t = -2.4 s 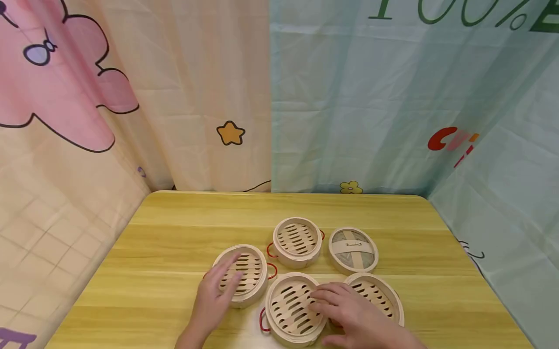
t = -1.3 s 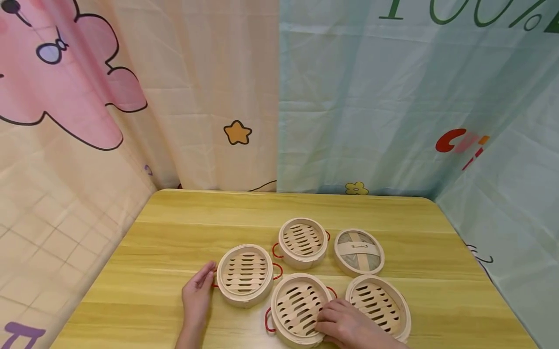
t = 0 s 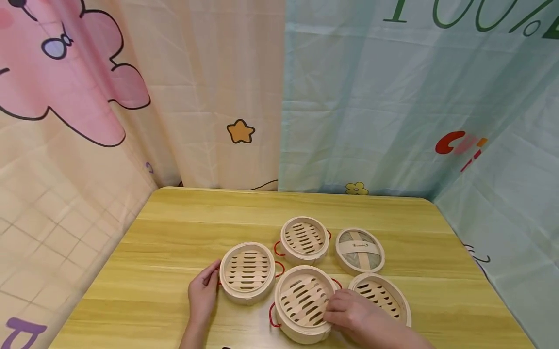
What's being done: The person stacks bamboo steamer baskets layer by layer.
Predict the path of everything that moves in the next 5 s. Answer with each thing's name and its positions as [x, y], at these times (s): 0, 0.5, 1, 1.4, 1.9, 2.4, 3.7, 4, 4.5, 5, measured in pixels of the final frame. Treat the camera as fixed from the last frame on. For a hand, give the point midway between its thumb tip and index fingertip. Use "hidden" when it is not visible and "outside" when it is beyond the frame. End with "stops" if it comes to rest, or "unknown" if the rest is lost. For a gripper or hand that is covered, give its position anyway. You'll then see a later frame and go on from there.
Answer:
bamboo steamer basket with red handles: [305, 303] [273, 266] [252, 261] [247, 261] stops
right hand: [322, 324] [296, 288] [275, 274] [269, 272] [267, 275] [267, 275] [263, 277] [262, 278] [258, 281] [256, 283]

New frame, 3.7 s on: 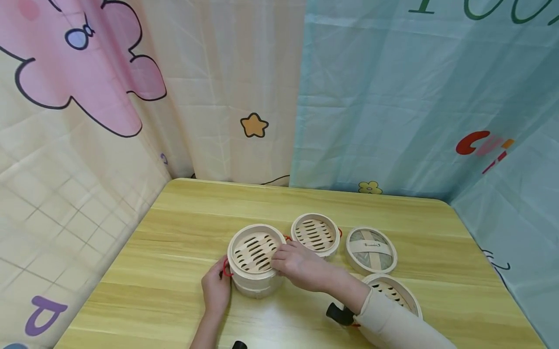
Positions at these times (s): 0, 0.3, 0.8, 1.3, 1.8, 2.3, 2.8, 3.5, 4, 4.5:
left hand: [225, 263] [226, 262] [225, 264] [226, 265] [227, 264] [224, 261] [214, 244] [221, 245] stops
right hand: [273, 272] [272, 273] [268, 276] [265, 278] [263, 279] [286, 275] [373, 306] [406, 337] [399, 338] [404, 340]

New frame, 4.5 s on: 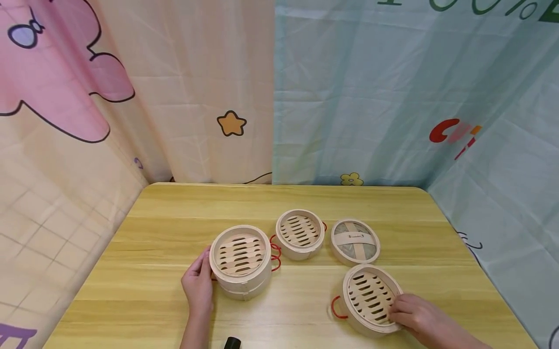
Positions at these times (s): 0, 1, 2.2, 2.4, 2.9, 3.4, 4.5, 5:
bamboo steamer basket with red handles: [373, 300] [296, 245] [238, 244] stops
right hand: [390, 329] [319, 262] [264, 249] [262, 252] [260, 254] [260, 255] [256, 264] [255, 267]

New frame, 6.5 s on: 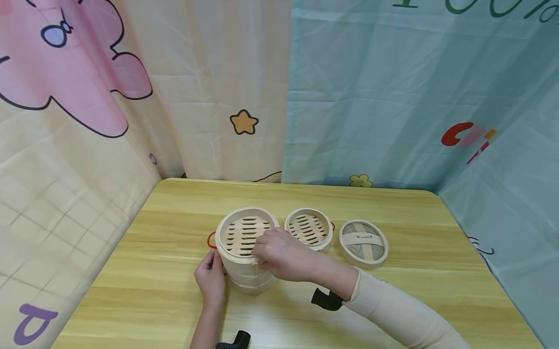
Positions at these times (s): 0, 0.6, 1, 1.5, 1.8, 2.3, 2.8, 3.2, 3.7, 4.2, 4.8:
bamboo steamer basket with red handles: [246, 239] [248, 259] stops
bamboo steamer basket with red handles: [308, 231] [308, 231] [308, 231] [310, 230] [309, 230] [308, 226] [305, 184] [271, 180] [245, 208] [249, 212] [249, 211]
left hand: [216, 249] [206, 246] [198, 231] [210, 229] stops
right hand: [258, 265] [295, 227] [317, 233] [319, 252] [316, 252] [319, 246] [315, 208] [288, 206] [267, 231] [270, 236] [268, 238]

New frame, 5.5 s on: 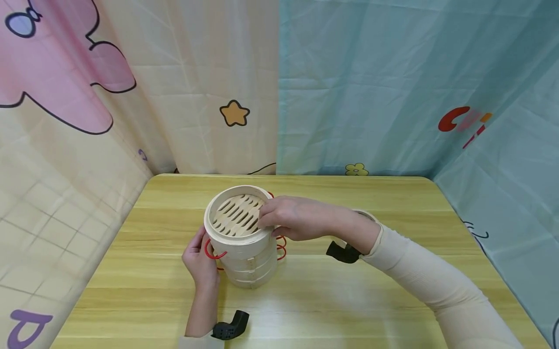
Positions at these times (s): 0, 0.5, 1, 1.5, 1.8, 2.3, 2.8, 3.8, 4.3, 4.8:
right hand: [265, 236] [264, 236] [260, 238] [257, 242] [256, 243] [252, 242] [250, 243] [301, 209] [351, 218] [357, 228]

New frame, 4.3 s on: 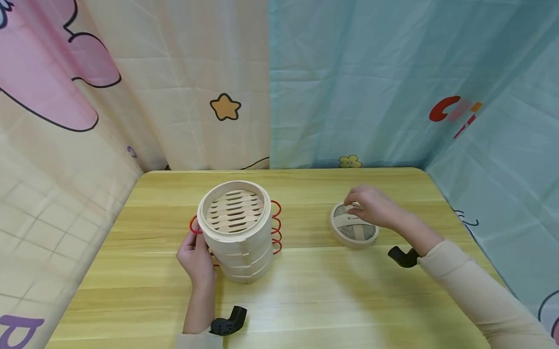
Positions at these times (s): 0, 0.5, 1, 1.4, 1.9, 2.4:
woven bamboo steamer lid: [355, 225] [356, 223] [355, 222] [355, 223] [355, 219] [350, 187]
right hand: [345, 211] [352, 221] [351, 220] [351, 219] [350, 212] [338, 178]

